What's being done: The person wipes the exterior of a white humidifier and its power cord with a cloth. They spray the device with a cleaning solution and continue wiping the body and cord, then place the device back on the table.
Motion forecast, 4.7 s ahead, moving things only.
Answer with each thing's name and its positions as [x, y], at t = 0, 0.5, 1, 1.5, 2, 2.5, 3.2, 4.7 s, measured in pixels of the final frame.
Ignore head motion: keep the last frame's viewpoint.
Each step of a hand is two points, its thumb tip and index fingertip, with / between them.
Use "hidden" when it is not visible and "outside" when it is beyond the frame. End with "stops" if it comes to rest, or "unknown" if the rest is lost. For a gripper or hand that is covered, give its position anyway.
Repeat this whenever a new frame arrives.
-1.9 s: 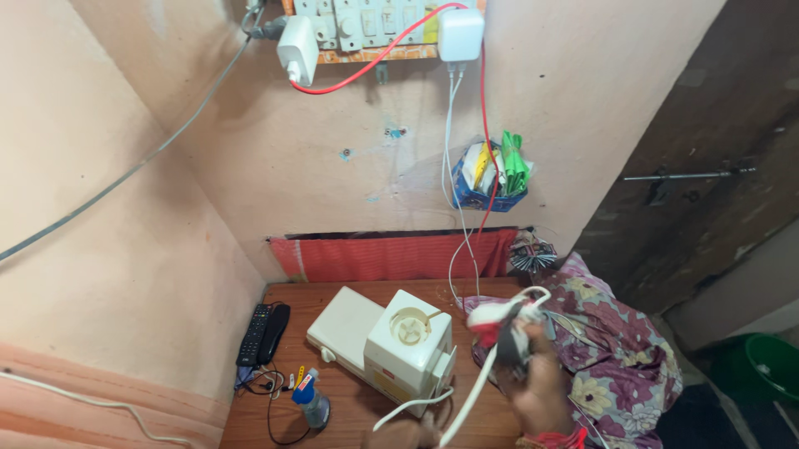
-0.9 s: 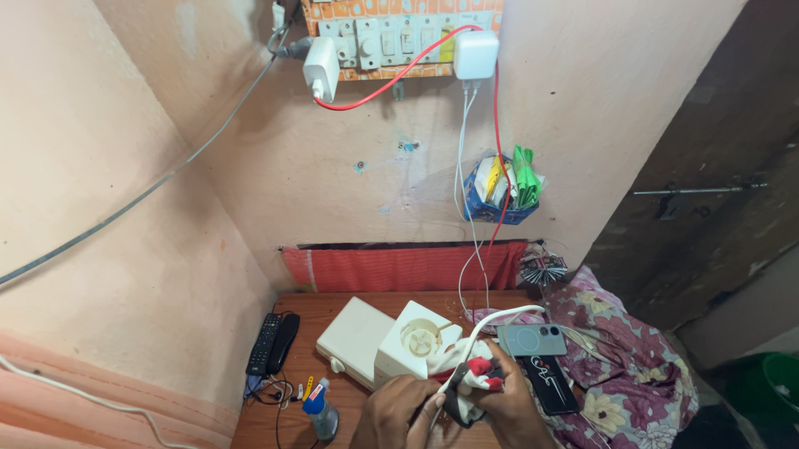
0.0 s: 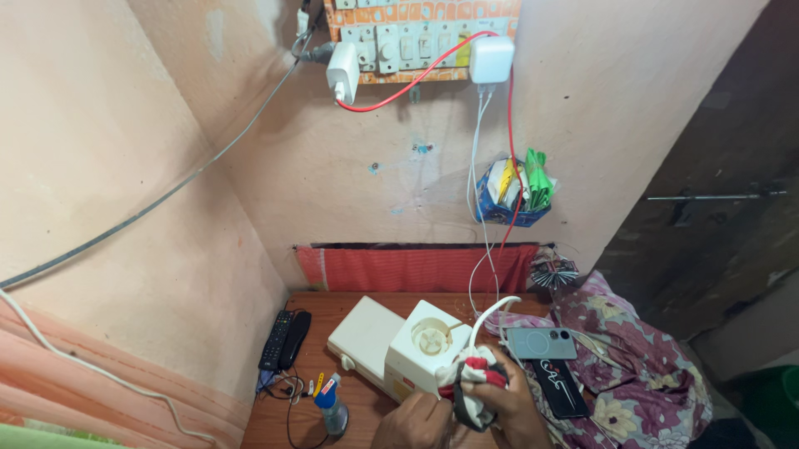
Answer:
red, white and dark grey cloth: [476, 384] [553, 319] [530, 321] [547, 320] [550, 321] [566, 288] [616, 332] [534, 346]
white power cord with plug: [482, 318] [493, 375] [480, 339] [511, 323] [485, 312] [497, 282] [500, 328] [478, 356]
left hand: [457, 420]/[442, 417] [430, 428]/[427, 423] [461, 355]/[466, 322] [468, 337]/[478, 319] [445, 315]/[445, 301] [454, 294]/[456, 284] [411, 322]/[415, 326] [446, 388]/[449, 390]
right hand: [471, 389]/[468, 359] [572, 312]/[567, 308] [532, 322]/[540, 289] [578, 309]/[564, 286] [546, 341]/[566, 305] [552, 298]/[580, 255] [641, 328]/[635, 320] [551, 342]/[551, 330]

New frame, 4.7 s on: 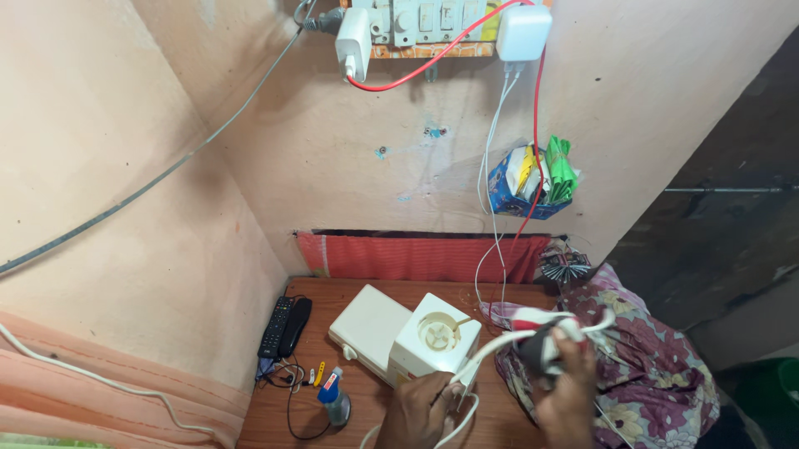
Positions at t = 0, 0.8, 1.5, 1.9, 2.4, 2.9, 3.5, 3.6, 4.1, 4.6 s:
red, white and dark grey cloth: [542, 342] [466, 389] [455, 392] [541, 338] [482, 378] [516, 356] [482, 381] [478, 385] [494, 366] [469, 386]
white power cord with plug: [484, 352] [488, 340] [489, 342] [471, 383] [552, 361] [560, 332] [518, 348] [517, 355] [507, 343] [436, 341]
left hand: [452, 386]/[454, 388] [437, 407]/[439, 398] [426, 414]/[427, 406] [405, 429]/[406, 417] [439, 403]/[440, 378] [426, 411]/[435, 400] [457, 402]/[457, 391] [452, 402]/[451, 392] [469, 373]/[449, 337] [436, 355]/[450, 334]
right hand: [560, 338]/[560, 325] [457, 383]/[464, 363] [448, 388]/[453, 364] [555, 325]/[555, 319] [475, 373]/[488, 350] [525, 347]/[529, 334] [486, 373]/[492, 352] [476, 384]/[485, 357] [478, 369]/[492, 348] [454, 392]/[463, 360]

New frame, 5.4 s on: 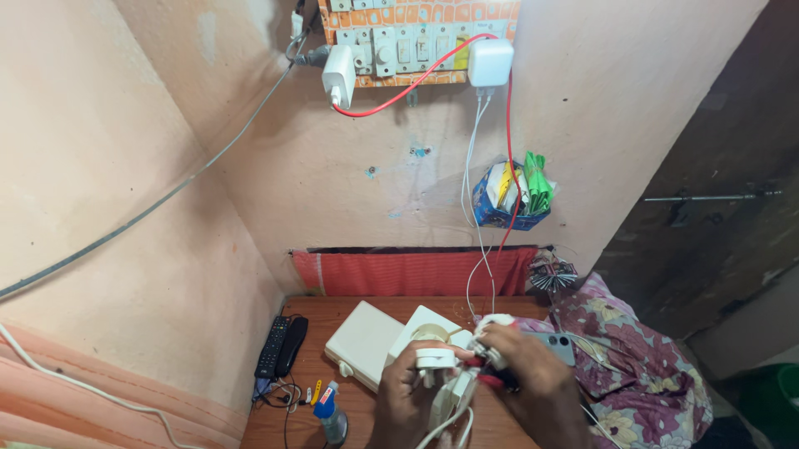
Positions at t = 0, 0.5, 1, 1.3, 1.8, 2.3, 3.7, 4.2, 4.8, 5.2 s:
red, white and dark grey cloth: [492, 353] [472, 375] [472, 378] [476, 371] [517, 379] [495, 373] [510, 366] [514, 349] [503, 346] [502, 344]
white power cord with plug: [434, 362] [413, 381] [446, 388] [419, 369] [445, 326] [467, 340] [488, 366] [484, 367] [474, 366] [472, 364]
left hand: [449, 368]/[453, 356] [423, 379]/[432, 368] [453, 388]/[457, 377] [440, 375]/[440, 362] [442, 343]/[447, 320] [454, 350]/[461, 338] [477, 365]/[492, 369] [466, 362]/[495, 372] [455, 364]/[480, 362] [465, 376]/[477, 365]
right hand: [477, 375]/[488, 330] [462, 388]/[469, 351] [453, 395]/[454, 354] [467, 386]/[470, 346] [502, 399]/[518, 347] [476, 390]/[501, 354] [497, 375]/[521, 346] [498, 353]/[519, 328] [485, 355]/[504, 329] [488, 352]/[507, 325]

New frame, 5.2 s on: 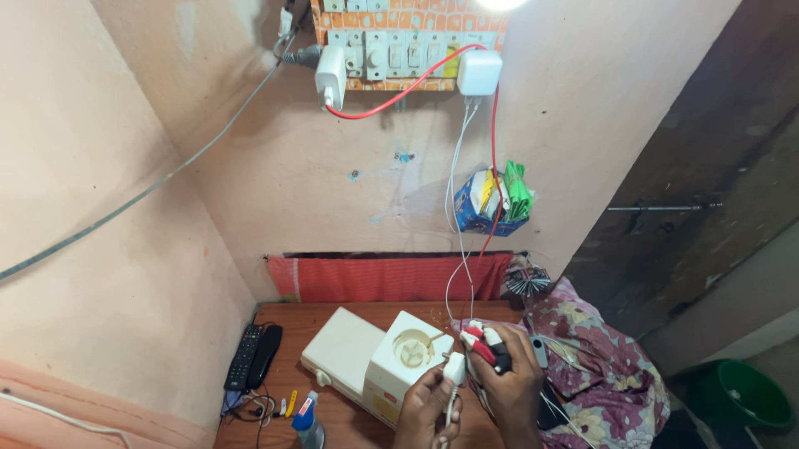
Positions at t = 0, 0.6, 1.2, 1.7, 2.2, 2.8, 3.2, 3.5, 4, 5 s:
red, white and dark grey cloth: [486, 348] [471, 375] [474, 364] [473, 362] [483, 370] [457, 381] [460, 367] [470, 355] [445, 355] [414, 397]
white power cord with plug: [454, 368] [446, 369] [444, 366] [444, 367] [447, 360] [442, 348] [440, 352] [435, 353] [273, 412] [343, 395]
spray bottle with blue nozzle: [308, 425] [308, 425] [308, 425] [308, 425] [308, 425] [308, 425] [308, 425] [308, 425] [308, 425] [352, 377]
left hand: [448, 380]/[459, 369] [442, 378]/[445, 351] [445, 384]/[438, 359] [445, 382]/[440, 361] [449, 380]/[448, 350] [438, 366]/[431, 336] [436, 376]/[432, 346] [436, 368]/[429, 338] [301, 418]/[281, 396] [366, 413]/[343, 380]
right hand: [472, 356]/[490, 329] [454, 383]/[475, 350] [461, 369]/[477, 342] [459, 364]/[476, 339] [469, 375]/[482, 347] [446, 387]/[466, 355] [449, 374]/[467, 343] [455, 358]/[473, 333] [439, 349]/[444, 331] [403, 397]/[408, 378]

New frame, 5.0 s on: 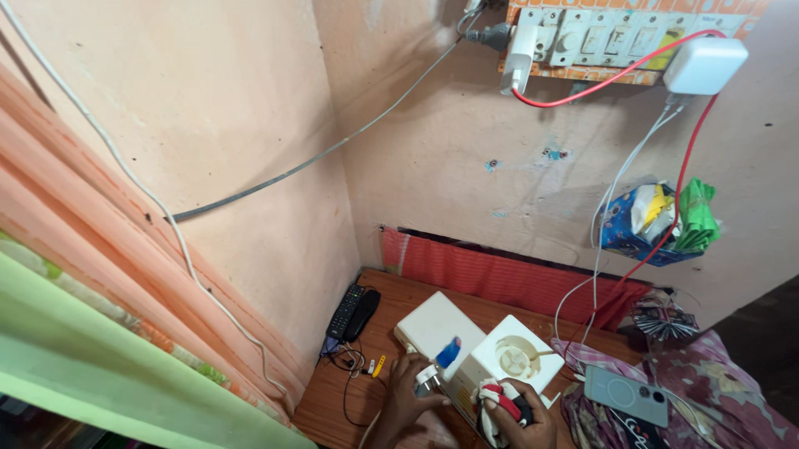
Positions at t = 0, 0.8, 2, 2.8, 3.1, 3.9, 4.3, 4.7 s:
red, white and dark grey cloth: [502, 407] [551, 427] [623, 425] [593, 410] [583, 406] [572, 398] [561, 398] [551, 402]
white power cord with plug: [428, 378] [418, 349] [565, 408] [538, 397] [533, 398] [502, 393] [489, 404] [489, 412]
spray bottle with blue nozzle: [439, 364] [430, 368] [585, 440] [555, 430] [551, 428] [520, 423] [507, 431] [507, 440]
left hand: [448, 404]/[430, 363] [442, 368]/[427, 334] outside/[606, 424] outside/[567, 421] outside/[564, 420] [543, 445]/[531, 412] outside/[519, 423] outside/[517, 430]
right hand: [491, 402]/[498, 385] [546, 419]/[551, 402] [660, 430]/[627, 404] [624, 409]/[601, 386] [613, 404]/[587, 385] [609, 399]/[587, 379] [596, 396]/[570, 375] [581, 400]/[560, 379]

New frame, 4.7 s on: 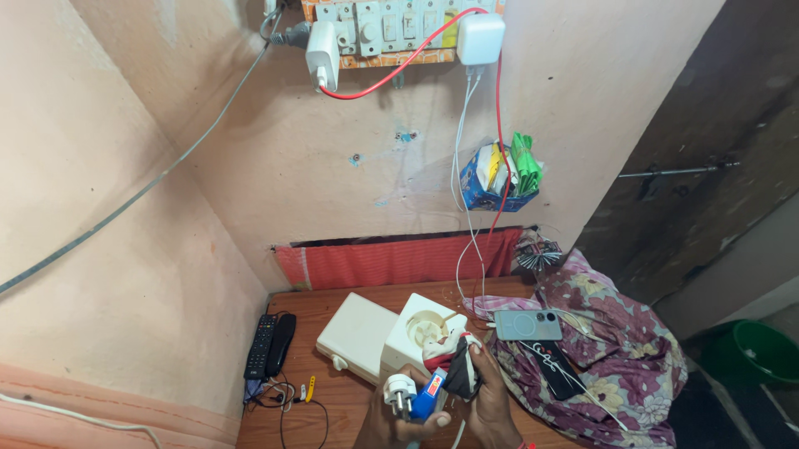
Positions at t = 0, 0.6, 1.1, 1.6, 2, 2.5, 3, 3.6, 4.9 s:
red, white and dark grey cloth: [454, 358] [474, 370] [460, 380] [470, 382] [486, 377] [493, 393] [523, 368] [512, 360] [516, 367]
white power cord with plug: [399, 392] [310, 392] [314, 398] [309, 416] [398, 403] [466, 360] [471, 365] [481, 357] [482, 351]
spray bottle with blue nozzle: [422, 409] [335, 401] [336, 391] [339, 381] stops
left hand: [444, 421]/[428, 396] [345, 387]/[339, 361] [343, 386]/[328, 360] [325, 395]/[311, 372] [433, 409]/[438, 367] [485, 382]/[473, 340] [478, 383]/[474, 347] [480, 378]/[475, 345] [482, 367]/[476, 332]
right hand: [476, 345]/[458, 334] [495, 355]/[481, 345] [482, 364]/[467, 351] [494, 364]/[477, 351] [515, 364]/[494, 343] [523, 384]/[503, 356] [548, 358]/[533, 337] [500, 386]/[520, 337] [503, 364]/[520, 335]

